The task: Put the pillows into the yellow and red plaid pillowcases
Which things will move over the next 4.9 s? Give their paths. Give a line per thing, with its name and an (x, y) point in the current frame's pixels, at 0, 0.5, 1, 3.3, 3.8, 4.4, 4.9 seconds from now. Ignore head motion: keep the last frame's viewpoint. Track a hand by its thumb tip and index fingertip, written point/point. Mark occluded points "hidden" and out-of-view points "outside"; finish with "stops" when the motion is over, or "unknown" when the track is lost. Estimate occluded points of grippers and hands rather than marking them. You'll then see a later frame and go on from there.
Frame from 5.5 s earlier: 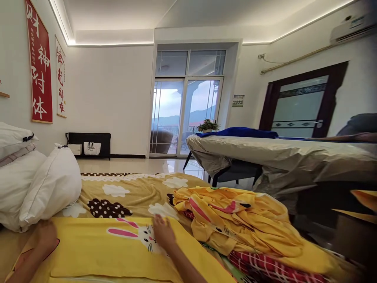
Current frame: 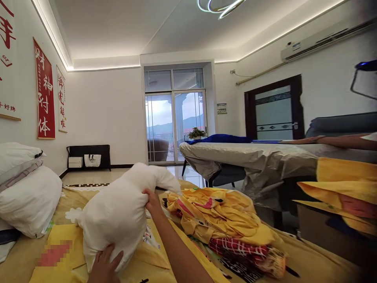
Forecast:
yellow rabbit-print pillowcase: (138, 266) (138, 266) (138, 266) hidden (64, 262) (69, 269) outside
white pillow: (118, 214) (153, 178) (145, 233) (190, 261) (178, 246) (179, 250) (173, 255)
left hand: outside/(121, 254) (90, 168)/(89, 160) (82, 191)/(82, 182) unknown
right hand: (144, 183)/(144, 184) (173, 148)/(173, 141) (132, 156)/(137, 150) (111, 230)/(106, 229) (114, 240)/(111, 243) (101, 258)/(93, 246) outside/(84, 257)

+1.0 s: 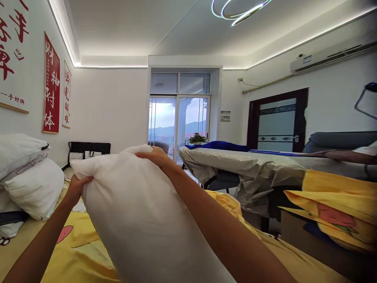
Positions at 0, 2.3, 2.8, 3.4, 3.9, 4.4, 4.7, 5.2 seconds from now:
yellow rabbit-print pillowcase: (80, 255) hidden (69, 238) (74, 242) (68, 260) (81, 273) (73, 247) (70, 242)
white pillow: (144, 216) (176, 240) (167, 230) (168, 235) (160, 235) (165, 228) (167, 230) (161, 231)
right hand: (138, 154)/(142, 149) (113, 217)/(108, 216) (114, 226)/(111, 228) (101, 241)/(94, 231) (91, 259)/(87, 238) (105, 227)/(97, 230) (101, 235)/(97, 236) (104, 257)/(101, 257)

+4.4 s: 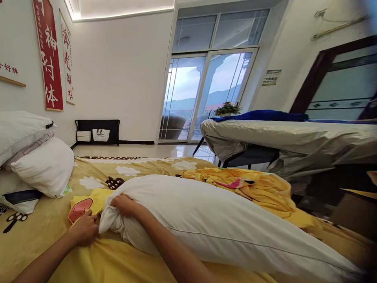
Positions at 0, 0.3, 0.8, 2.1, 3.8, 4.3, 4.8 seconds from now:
yellow rabbit-print pillowcase: (100, 255) (89, 235) (85, 231) (93, 231) (100, 213) (102, 235) (99, 219)
white pillow: (206, 220) (209, 222) (203, 227) (198, 226) hidden (215, 231) (227, 246)
left hand: (98, 234)/(96, 237) (113, 250)/(111, 251) (117, 248)/(118, 247) (112, 223)/(108, 222) (132, 245)/(131, 250) (115, 198)/(118, 193) (123, 196)/(123, 197)
right hand: (121, 210)/(113, 212) (118, 217)/(113, 217) (124, 242)/(120, 242) (124, 208)/(120, 200) unknown

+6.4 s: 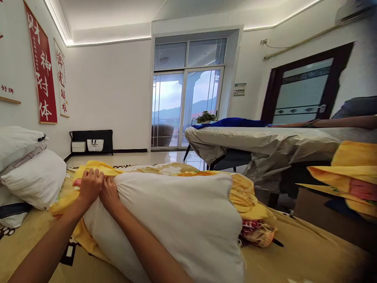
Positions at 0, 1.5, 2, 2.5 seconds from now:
yellow rabbit-print pillowcase: (77, 197) (79, 195) (80, 191) (68, 207)
white pillow: (168, 224) (154, 229) (155, 226) (131, 194)
left hand: (98, 177)/(99, 177) (114, 190)/(116, 188) (103, 188)/(103, 191) (96, 158)/(97, 162)
right hand: (99, 181)/(97, 180) (110, 196)/(107, 197) (121, 271)/(107, 254) (118, 198)/(110, 196)

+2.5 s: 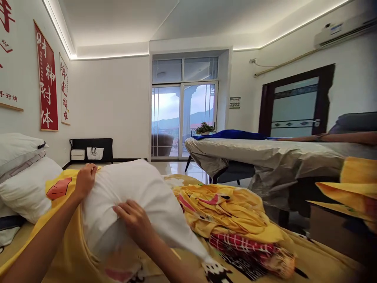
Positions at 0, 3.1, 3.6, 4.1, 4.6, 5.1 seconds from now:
yellow rabbit-print pillowcase: (64, 220) hidden (110, 201) stops
white pillow: (133, 208) (110, 256) (111, 264) (101, 265) (103, 277) (99, 276)
right hand: (118, 212)/(110, 210) (110, 278)/(92, 264) outside/(82, 282) outside/(116, 251) (105, 267)/(104, 271) outside/(98, 253)

